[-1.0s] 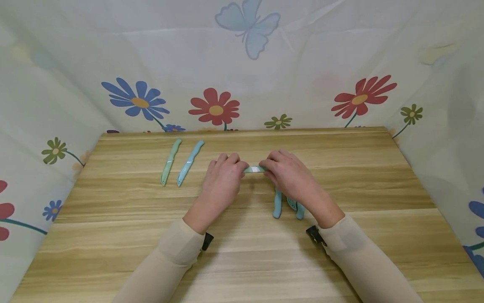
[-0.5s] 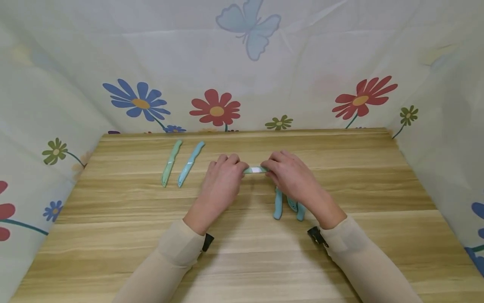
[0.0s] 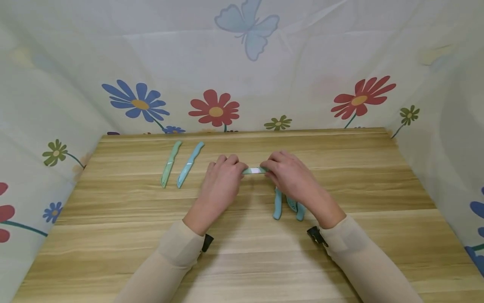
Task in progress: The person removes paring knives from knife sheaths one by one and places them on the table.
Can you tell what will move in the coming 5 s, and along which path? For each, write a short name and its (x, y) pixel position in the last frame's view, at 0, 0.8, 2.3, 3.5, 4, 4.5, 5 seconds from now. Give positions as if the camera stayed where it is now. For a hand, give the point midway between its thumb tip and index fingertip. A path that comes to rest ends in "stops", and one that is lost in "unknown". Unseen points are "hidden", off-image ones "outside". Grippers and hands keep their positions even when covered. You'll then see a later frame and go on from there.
green-handled paring knife: (247, 171) (247, 170) (244, 170) (243, 169) (241, 168) (238, 168) (236, 168)
green knife sheath: (264, 171) (264, 170) (267, 169) (271, 168) (272, 167) (275, 165) (279, 165)
left hand: (240, 172) (240, 172) (236, 172) (234, 171) (232, 169) (230, 168) (227, 167)
right hand: (258, 171) (259, 171) (261, 171) (264, 169) (265, 168) (269, 165) (273, 165)

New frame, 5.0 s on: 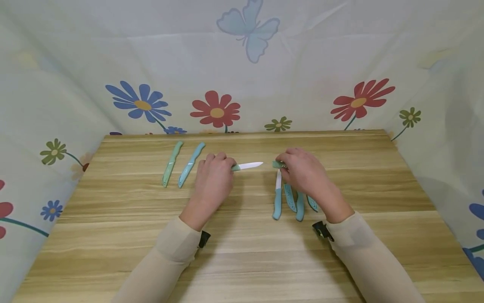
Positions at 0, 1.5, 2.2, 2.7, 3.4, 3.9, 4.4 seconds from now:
green-handled paring knife: (237, 167) (251, 186) (260, 184) (261, 185) (264, 188) (263, 189) (262, 195)
green knife sheath: (279, 165) (267, 195) stops
left hand: (228, 167) (242, 186) (246, 192) (248, 189) (251, 190) (250, 188) (245, 177)
right hand: (273, 165) (261, 181) (262, 190) (260, 188) (264, 180) (265, 178) (262, 177)

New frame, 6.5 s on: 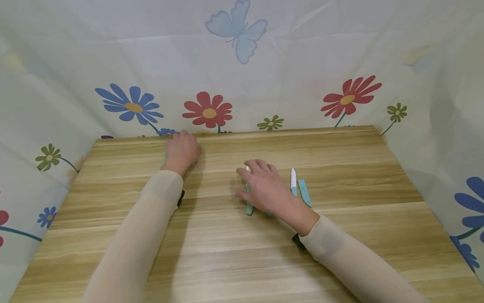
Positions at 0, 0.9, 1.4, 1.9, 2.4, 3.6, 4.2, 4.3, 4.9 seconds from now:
blue-handled paring knife: hidden (196, 166) (201, 166) (202, 169) (206, 162) (216, 154) (227, 156) (228, 156) (240, 157)
blue knife sheath: hidden (199, 180) (213, 180) (216, 177) (218, 174) (234, 163) (246, 162) (247, 162) (256, 161)
left hand: (191, 146) (190, 146) (190, 152) (190, 154) (195, 152) (203, 141) (209, 144) (210, 145) (216, 152)
right hand: (233, 182) (224, 180) (218, 181) (219, 185) (221, 180) (236, 168) (246, 166) (248, 166) (256, 163)

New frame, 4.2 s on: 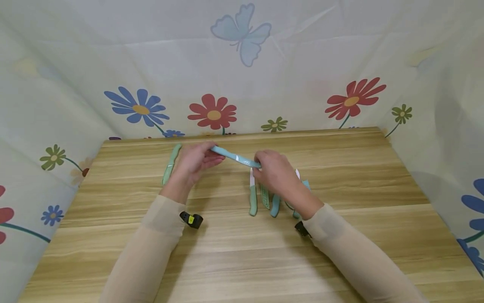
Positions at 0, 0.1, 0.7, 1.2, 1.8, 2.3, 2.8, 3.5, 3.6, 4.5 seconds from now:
blue-handled paring knife: (231, 156) (233, 156) (241, 160) (246, 162) (248, 164) (248, 164) (248, 163) (250, 164) (249, 164) (251, 168)
blue knife sheath: (250, 163) (251, 163) (259, 162) (264, 163) (265, 164) (266, 163) (266, 163) (266, 163) (265, 163) (268, 168)
left hand: (214, 145) (215, 146) (221, 153) (224, 158) (225, 161) (225, 157) (239, 160) (243, 166) stops
right hand: (250, 167) (252, 167) (260, 164) (264, 164) (266, 165) (267, 165) (267, 165) (267, 164) (267, 165) (262, 167)

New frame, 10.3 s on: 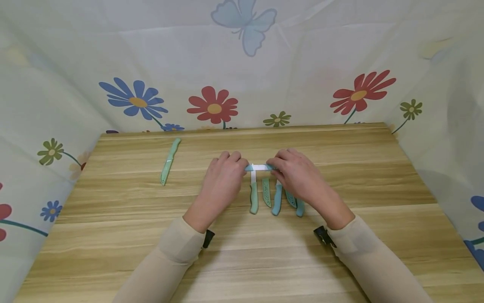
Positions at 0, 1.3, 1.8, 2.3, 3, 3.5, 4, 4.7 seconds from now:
blue-handled paring knife: (250, 167) (248, 167) (247, 167) (246, 167) (245, 166) (242, 164) (240, 163) (233, 162)
left hand: (241, 170) (239, 169) (239, 169) (238, 168) (236, 167) (234, 166) (231, 164) (224, 164)
right hand: (264, 169) (266, 168) (266, 168) (267, 167) (268, 166) (271, 164) (272, 164) (268, 165)

